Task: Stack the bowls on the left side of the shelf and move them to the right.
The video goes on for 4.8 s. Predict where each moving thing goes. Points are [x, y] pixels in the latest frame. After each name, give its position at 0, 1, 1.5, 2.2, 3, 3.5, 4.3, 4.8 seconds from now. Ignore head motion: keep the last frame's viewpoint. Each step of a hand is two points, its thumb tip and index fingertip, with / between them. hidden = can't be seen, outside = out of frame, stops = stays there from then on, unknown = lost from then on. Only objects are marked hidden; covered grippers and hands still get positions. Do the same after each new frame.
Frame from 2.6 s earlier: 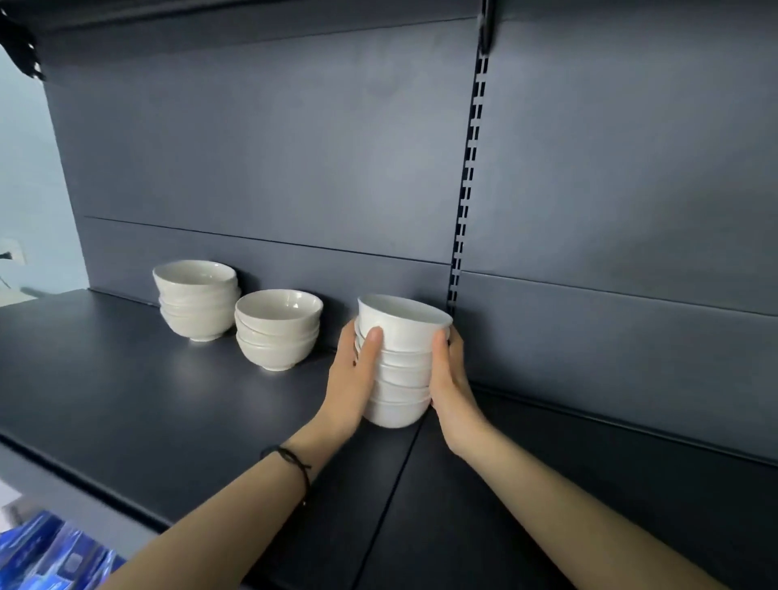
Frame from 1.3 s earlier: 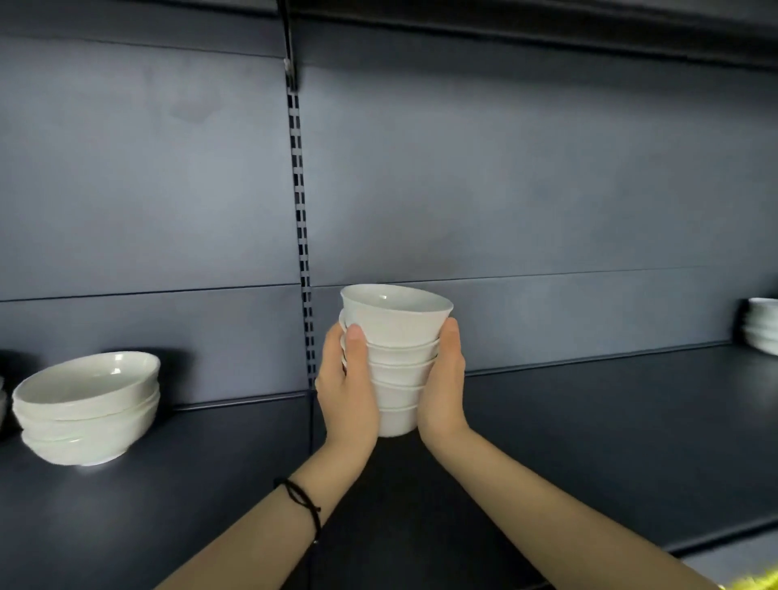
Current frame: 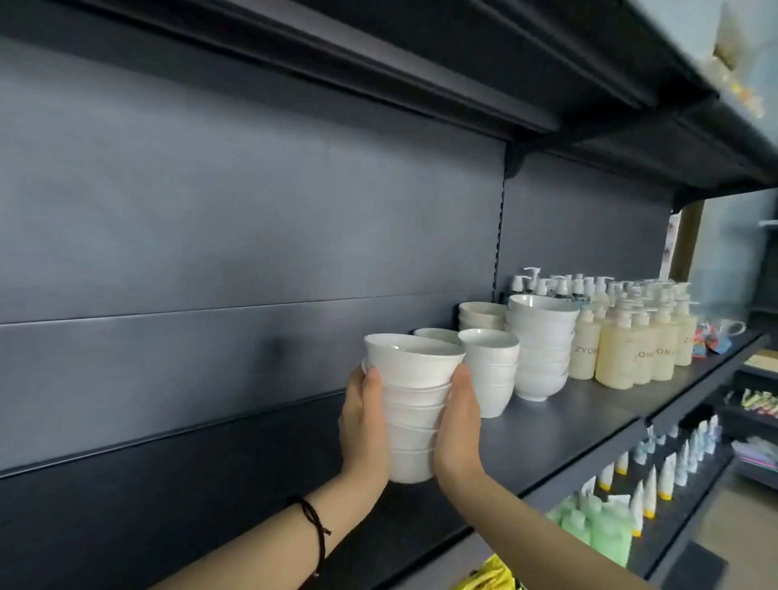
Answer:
tall stack of five small white bowls: [411, 405] [409, 365] [386, 354] stops
left hand: [372, 366]/[390, 366] [395, 339]/[390, 334] [372, 333]/[359, 340] [359, 361]/[349, 355] unknown
right hand: [457, 364]/[425, 363] [439, 341]/[419, 337] [417, 333]/[408, 328] [375, 416]/[371, 396] outside unknown

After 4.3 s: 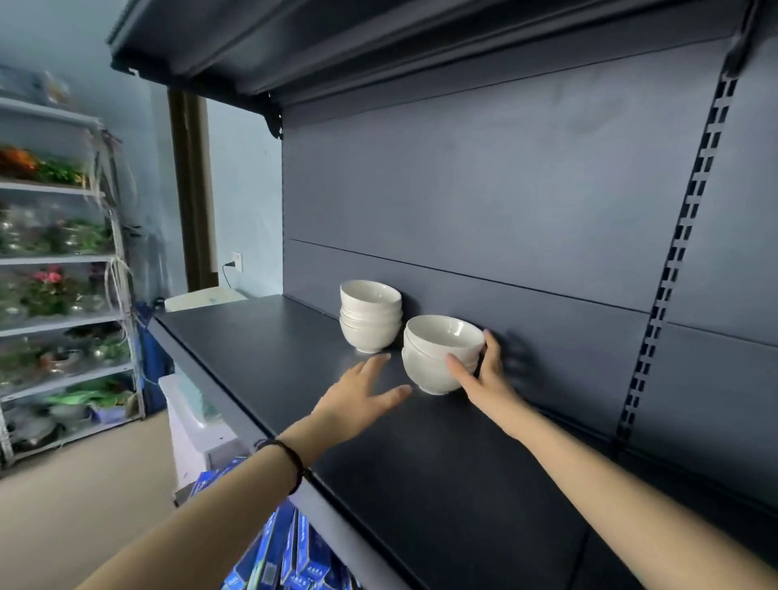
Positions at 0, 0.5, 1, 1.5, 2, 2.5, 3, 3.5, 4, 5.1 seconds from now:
stack of three wide cream bowls: [440, 353] [440, 352] [441, 353] [529, 379] hidden hidden hidden hidden hidden hidden
left hand: [409, 388]/[389, 351] [432, 348]/[413, 312] [425, 348]/[431, 317] [507, 368]/[511, 309] unknown
right hand: [446, 356]/[483, 329] [441, 347]/[480, 323] [432, 356]/[485, 332] [506, 370]/[610, 346] unknown

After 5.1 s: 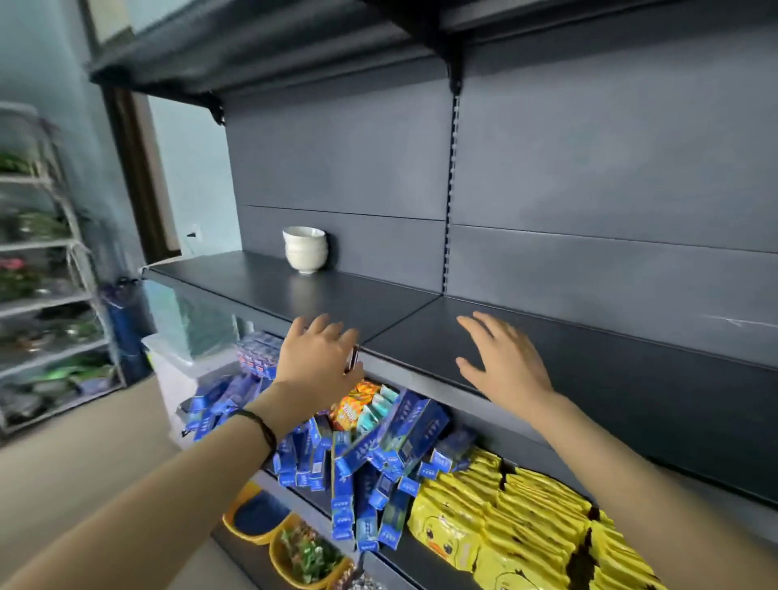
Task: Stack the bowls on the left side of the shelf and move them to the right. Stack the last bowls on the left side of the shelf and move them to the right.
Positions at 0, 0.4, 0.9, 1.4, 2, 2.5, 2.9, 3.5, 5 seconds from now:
stack of four cream bowls: [305, 249] [305, 249] [305, 249] [305, 249] [300, 249] [326, 246] [389, 273] [602, 349] outside
left hand: [356, 365]/[341, 349] [287, 325]/[276, 322] [289, 285]/[280, 271] [290, 237]/[276, 230] [285, 238]/[292, 228] [302, 231]/[317, 219] [362, 252]/[382, 235] [581, 315]/[597, 287] outside
right hand: [458, 354]/[461, 314] [355, 309]/[355, 282] [328, 279]/[331, 261] [305, 256]/[329, 243] [285, 244]/[315, 237] [312, 243]/[342, 231] [369, 263]/[413, 251] [577, 332]/[668, 335] outside

